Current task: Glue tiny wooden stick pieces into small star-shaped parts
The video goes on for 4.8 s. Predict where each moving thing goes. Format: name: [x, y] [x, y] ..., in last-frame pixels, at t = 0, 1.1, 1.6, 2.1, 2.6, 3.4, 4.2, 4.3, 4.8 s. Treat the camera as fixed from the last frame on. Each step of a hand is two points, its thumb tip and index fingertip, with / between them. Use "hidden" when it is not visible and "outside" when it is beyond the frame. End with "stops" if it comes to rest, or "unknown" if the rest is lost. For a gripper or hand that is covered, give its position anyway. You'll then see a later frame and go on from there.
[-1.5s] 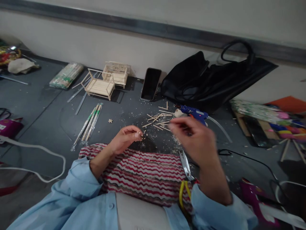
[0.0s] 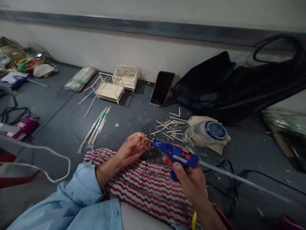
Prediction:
blue hot glue gun: [177, 155] [176, 159] [176, 159] [175, 158] [190, 152] [226, 137] [218, 133] stops
small partly built wooden star: [140, 135] [143, 138] [143, 138] [143, 138] [143, 138] [140, 134] [127, 128] [128, 128] [132, 129]
left hand: [140, 136]/[142, 138] [143, 139]/[147, 140] [144, 139]/[147, 141] [144, 138]/[147, 141] [144, 138]/[146, 142] [139, 135]/[142, 136] [129, 128]/[131, 130] [129, 130]/[131, 132] [133, 131]/[135, 133]
right hand: [174, 159]/[169, 150] [171, 165]/[170, 151] stops

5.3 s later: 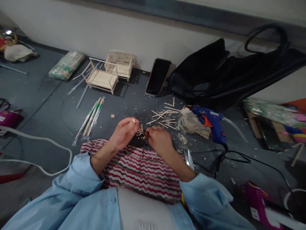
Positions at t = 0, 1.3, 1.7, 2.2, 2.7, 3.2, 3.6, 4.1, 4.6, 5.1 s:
small partly built wooden star: [134, 121] [143, 127] [143, 128] [144, 129] [144, 129] [145, 129] [144, 128] [144, 127] [142, 122] [142, 123]
left hand: [134, 122]/[136, 123] [143, 129]/[143, 129] [144, 131]/[144, 129] [145, 132]/[144, 129] [145, 131]/[144, 129] [145, 131]/[144, 129] [143, 129]/[143, 128] [143, 128]/[144, 127] [142, 123]/[144, 122] [141, 122]/[143, 122]
right hand: [149, 132]/[147, 135] [148, 129]/[144, 130] [147, 130]/[145, 130] [148, 130]/[147, 132] [147, 130]/[146, 131] [148, 130]/[147, 129] [148, 131]/[146, 130] [149, 130]/[147, 130] [151, 127]/[150, 128] [154, 127]/[151, 128]

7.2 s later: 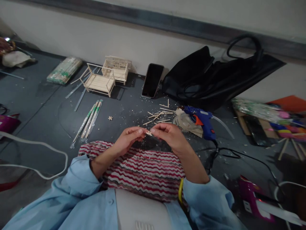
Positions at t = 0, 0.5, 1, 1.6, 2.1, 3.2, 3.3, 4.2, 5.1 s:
blue hot glue gun: [202, 118] [202, 118] [202, 118] [202, 118] [202, 118] [201, 116] [202, 116] [178, 135] [170, 138]
small partly built wooden star: [148, 132] [148, 134] [148, 137] [147, 138] [144, 133] [139, 127] [139, 128] [141, 128] [142, 130]
left hand: [143, 130]/[147, 131] [140, 125]/[139, 130] [147, 138]/[149, 131] [147, 139]/[147, 135] [144, 133]/[147, 130] [139, 128]/[140, 127] [139, 128]/[140, 127] [141, 129]/[142, 128] [142, 130]/[142, 128]
right hand: [149, 129]/[150, 133] [147, 131]/[150, 134] [145, 134]/[148, 137] [146, 129]/[149, 134] [147, 132]/[145, 132] [204, 123]/[207, 127] [199, 124]/[202, 128] [175, 140]/[170, 134] [169, 143]/[164, 145]

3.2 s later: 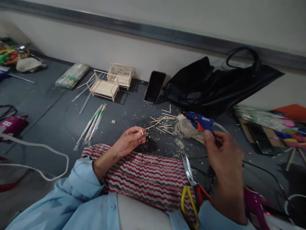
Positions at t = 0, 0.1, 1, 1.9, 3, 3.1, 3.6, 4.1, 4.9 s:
blue hot glue gun: [203, 123] [203, 122] [180, 140] [172, 143] [172, 143] [172, 143] [172, 143] [188, 143] [207, 128]
small partly built wooden star: [142, 132] [141, 132] [143, 132] [145, 134] [145, 135] [145, 134] [145, 134] [144, 133] [130, 129]
left hand: [142, 133]/[142, 131] [141, 133]/[142, 131] [144, 133]/[144, 132] [145, 134]/[144, 133] [145, 135]/[144, 134] [145, 135]/[144, 133] [145, 135]/[144, 133] [144, 134]/[144, 132] [132, 131]/[131, 129]
right hand: [205, 130]/[209, 133] [201, 130]/[203, 134] [177, 145]/[171, 139] [171, 148]/[166, 150] [170, 148]/[167, 153] [170, 148]/[166, 153] [170, 148]/[166, 153] [187, 147]/[180, 144] [201, 126]/[202, 132]

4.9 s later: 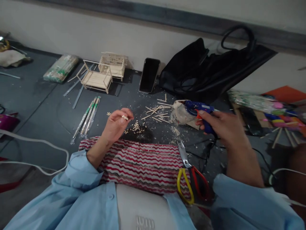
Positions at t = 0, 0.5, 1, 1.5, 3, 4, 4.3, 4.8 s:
small partly built wooden star: [125, 118] [126, 118] [125, 116] [124, 115] [140, 125] [143, 128] stops
left hand: [126, 120]/[126, 117] [126, 119]/[127, 119] [126, 116]/[126, 117] [125, 115]/[125, 115] [141, 126]/[140, 124] [144, 129]/[143, 127] [145, 131]/[144, 128] [145, 131]/[144, 129]
right hand: [196, 111]/[197, 117] [201, 117]/[204, 113] [138, 124]/[136, 125] [142, 118]/[140, 119] [148, 127]/[146, 126] [146, 127]/[150, 127] stops

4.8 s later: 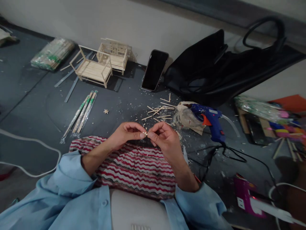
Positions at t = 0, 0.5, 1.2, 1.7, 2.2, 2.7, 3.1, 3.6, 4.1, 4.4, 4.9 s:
small partly built wooden star: [145, 134] [145, 134] [145, 132] [145, 130] [144, 130] [144, 130] [144, 129] [143, 126] [144, 127] stops
left hand: [146, 135]/[145, 133] [146, 136]/[145, 133] [146, 134]/[144, 131] [144, 131]/[144, 128] [144, 132]/[144, 129] [145, 132]/[144, 129] [145, 131]/[143, 127] [143, 128]/[142, 124] [146, 131]/[142, 127] [145, 129]/[143, 127] [144, 129]/[145, 126]
right hand: [147, 132]/[153, 132] [147, 132]/[153, 132] [148, 130]/[152, 132] [149, 131]/[147, 129] [147, 131]/[146, 131] [148, 131]/[146, 132] [151, 129]/[149, 127] stops

